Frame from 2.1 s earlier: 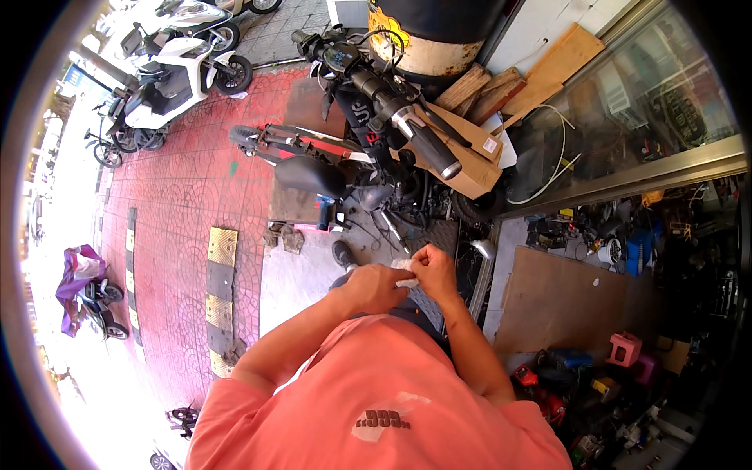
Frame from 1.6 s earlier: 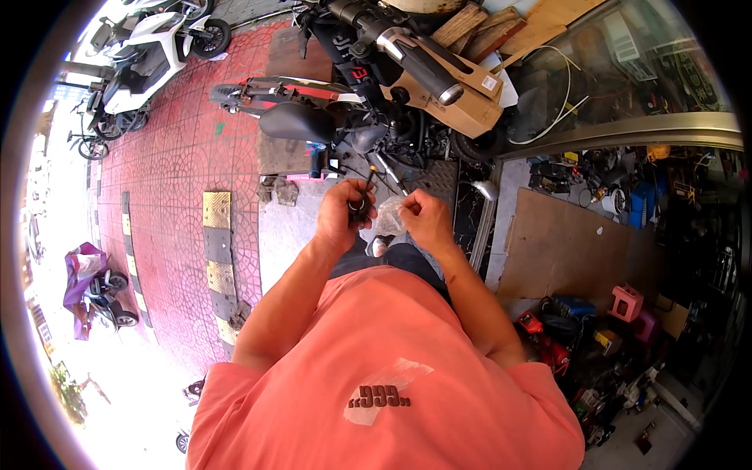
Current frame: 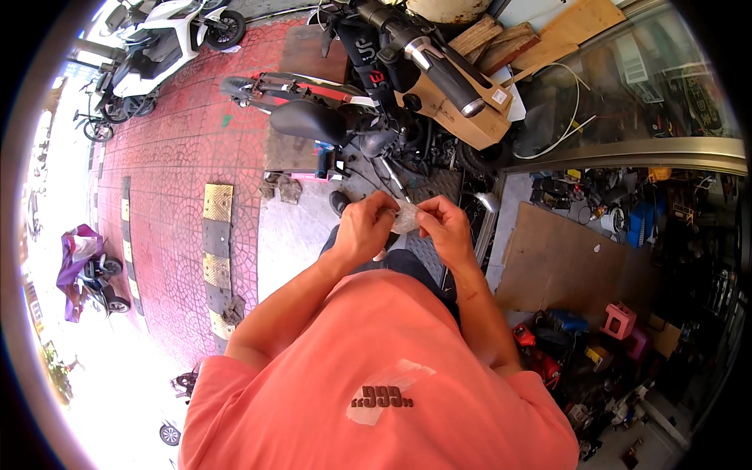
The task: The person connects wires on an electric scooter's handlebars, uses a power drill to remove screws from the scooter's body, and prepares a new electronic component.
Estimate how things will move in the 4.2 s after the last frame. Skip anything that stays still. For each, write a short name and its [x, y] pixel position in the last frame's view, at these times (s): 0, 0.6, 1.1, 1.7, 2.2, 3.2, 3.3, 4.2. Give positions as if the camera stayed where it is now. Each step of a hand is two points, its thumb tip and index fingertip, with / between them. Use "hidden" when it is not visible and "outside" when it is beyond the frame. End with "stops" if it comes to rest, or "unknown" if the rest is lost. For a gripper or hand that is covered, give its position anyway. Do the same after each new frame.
small clear plastic bag of parts: [404, 216] [425, 238] [373, 214] [314, 187] [263, 247] [236, 268] [234, 268] [221, 219]
blue cordless drill: [324, 160] [324, 160] [324, 160] [324, 160] [324, 160] [323, 154] [324, 155] [212, 202]
left hand: [385, 213]/[390, 206] [406, 207]/[407, 202] [305, 198]/[301, 200] [336, 179]/[348, 185] [272, 256]/[276, 259] [242, 271]/[241, 276] [240, 268]/[240, 274] [236, 215]/[241, 220]
right hand: [419, 216]/[419, 204] [443, 246]/[439, 250] [450, 313]/[454, 315] [340, 210]/[339, 203] [377, 195]/[379, 184] [325, 172]/[347, 170] [326, 171]/[347, 170] [226, 231]/[241, 215]

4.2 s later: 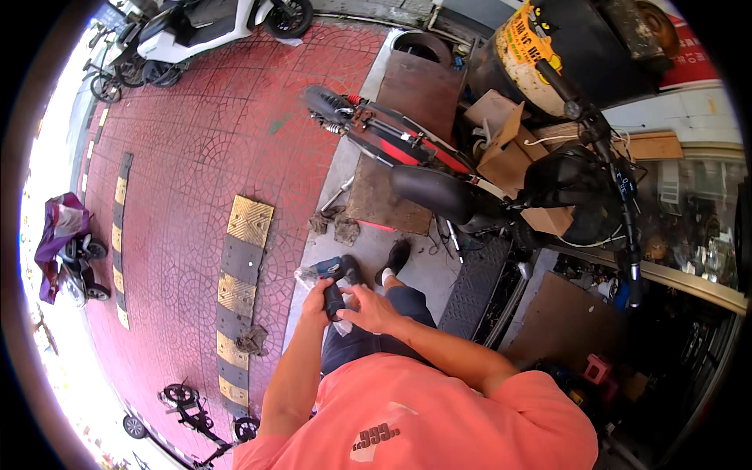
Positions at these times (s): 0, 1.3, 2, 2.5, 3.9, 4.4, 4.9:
small clear plastic bag of parts: [308, 278] [396, 119] [391, 138] [377, 174] [418, 200] [455, 222] [531, 321]
blue cordless drill: [333, 277] [401, 131] [397, 148] [387, 185] [436, 219] [471, 254] [549, 340]
black and red electric scooter with seat: [429, 159] [437, 166] [432, 179] [422, 207] [423, 214] stops
long thin screwdriver bit: hidden [399, 88] [393, 107] [374, 143] hidden [475, 194] hidden
left hand: [333, 279]/[334, 282] [393, 137]/[388, 136] [383, 158]/[371, 157] [375, 198]/[366, 198] [436, 223]/[432, 231] [450, 235]/[429, 273] [446, 210]/[429, 210]
right hand: [345, 311]/[356, 289] [569, 305]/[598, 297] [503, 365]/[542, 363] [549, 366]/[580, 345] [479, 321]/[470, 316] [462, 251]/[442, 229] [518, 325]/[519, 323]

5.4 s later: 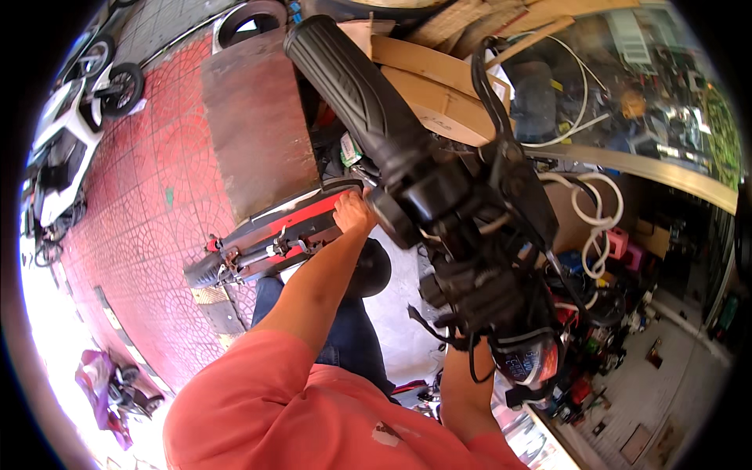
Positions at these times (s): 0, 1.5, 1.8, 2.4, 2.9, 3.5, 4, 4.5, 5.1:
small clear plastic bag of parts: hidden hidden [243, 303] [320, 225] [303, 165] [272, 96] [273, 79] [251, 64] [301, 273]
blue cordless drill: hidden [294, 291] [273, 314] [342, 234] [325, 174] [296, 84] [298, 62] [265, 78] [319, 346]
black and red electric scooter with seat: [315, 223] [269, 299] [284, 277] [276, 258] [272, 235] [264, 215] [269, 217] [279, 224] [275, 196]
long thin screwdriver bit: hidden hidden [290, 252] hidden hidden hidden hidden hidden [295, 289]
left hand: [367, 192]/[357, 199] [182, 342]/[226, 329] [183, 328]/[194, 321] [182, 310]/[193, 320] [150, 239]/[159, 250] [151, 164]/[155, 166] [154, 136]/[157, 140] [156, 142]/[165, 146] [283, 288]/[310, 297]
right hand: [493, 264]/[488, 249] [282, 299]/[333, 279] [257, 327]/[276, 303] [307, 247]/[325, 231] [288, 189]/[305, 176] [274, 112]/[281, 106] [280, 79]/[283, 79] [261, 59]/[263, 60] [312, 366]/[315, 343]

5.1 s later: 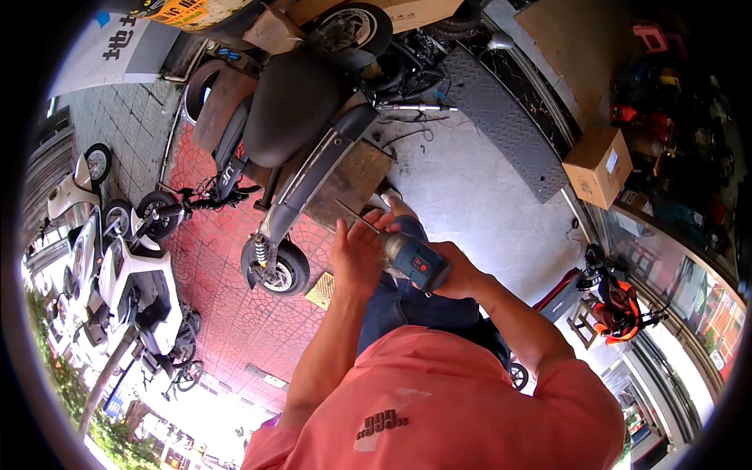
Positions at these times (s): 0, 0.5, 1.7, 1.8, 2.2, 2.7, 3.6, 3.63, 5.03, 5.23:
small clear plastic bag of parts: [353, 197] [498, 306] hidden hidden hidden [585, 253] [685, 79] [684, 70] hidden hidden
blue cordless drill: [414, 261] [522, 293] [509, 261] [507, 258] [504, 251] [608, 259] [696, 93] [696, 85] hidden hidden
long thin screwdriver bit: [355, 215] [477, 264] [468, 244] [466, 241] [464, 233] [579, 206] [677, 35] hidden hidden hidden
left hand: [343, 221]/[378, 216] [486, 264]/[497, 271] [484, 241]/[493, 245] [482, 238]/[490, 243] [476, 233]/[486, 239] [607, 222]/[608, 233] unknown
right hand: [416, 287]/[408, 260] [512, 313]/[509, 296] [502, 268]/[498, 265] [500, 269]/[495, 264] [493, 265]/[493, 255] [588, 267]/[590, 251] [693, 94]/[690, 88] [692, 85]/[690, 81] unknown

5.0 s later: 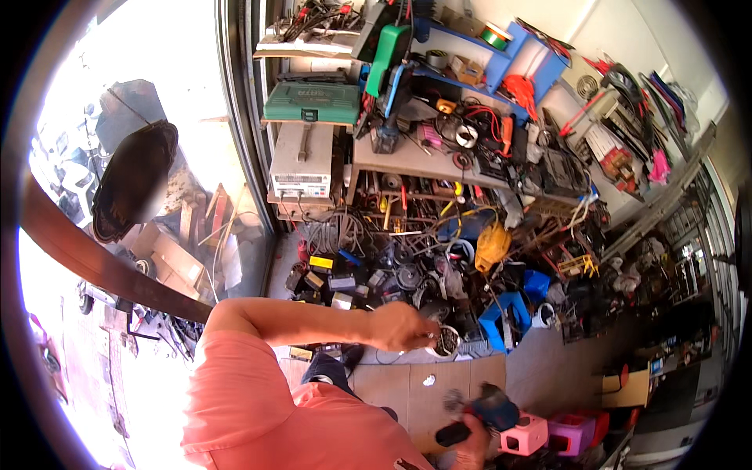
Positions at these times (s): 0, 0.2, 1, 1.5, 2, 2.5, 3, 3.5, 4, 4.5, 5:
small clear plastic bag of parts: [455, 402] [491, 381] [447, 321] [447, 328] [440, 327] [442, 327] [437, 326] [436, 327] [433, 324] stops
blue cordless drill: [491, 411] [523, 389] [485, 324] [479, 330] [472, 329] [476, 328] [472, 325] [470, 326] stops
long thin screwdriver bit: [437, 337] [390, 250] hidden hidden outside hidden hidden hidden hidden hidden hidden
left hand: [432, 346]/[432, 337] [377, 242]/[381, 245] [261, 86]/[267, 81] outside/[280, 1] [289, 4]/[282, 11] [295, 15]/[293, 15] [294, 32]/[292, 30] [285, 28]/[285, 19] [284, 32]/[294, 29] stops
right hand: [467, 418]/[476, 408] [499, 388]/[498, 383] [462, 329]/[465, 322] [460, 337]/[463, 331] [455, 335]/[453, 336] [459, 351]/[449, 334] [450, 332]/[455, 326] [450, 333]/[453, 328] [448, 330]/[452, 326] stops

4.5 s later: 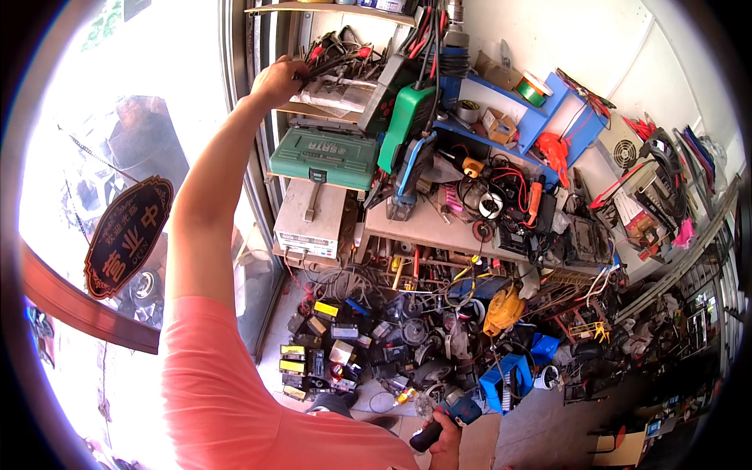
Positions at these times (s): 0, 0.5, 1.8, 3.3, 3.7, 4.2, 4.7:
bunch of red and black hand tools: [336, 59] [333, 58] [339, 59] [346, 55] [334, 54] [344, 52] [357, 49]
left hand: [297, 82]/[305, 74] [296, 83]/[306, 79] [308, 66]/[309, 64] [299, 80]/[320, 68] [303, 76]/[306, 70] [312, 63]/[309, 60] [358, 52]/[358, 49]
right hand: [437, 414]/[442, 409] [433, 414]/[440, 409] [429, 415]/[436, 409] [428, 413]/[434, 407] [430, 412]/[427, 417] [432, 414]/[431, 424] [433, 416]/[432, 428]

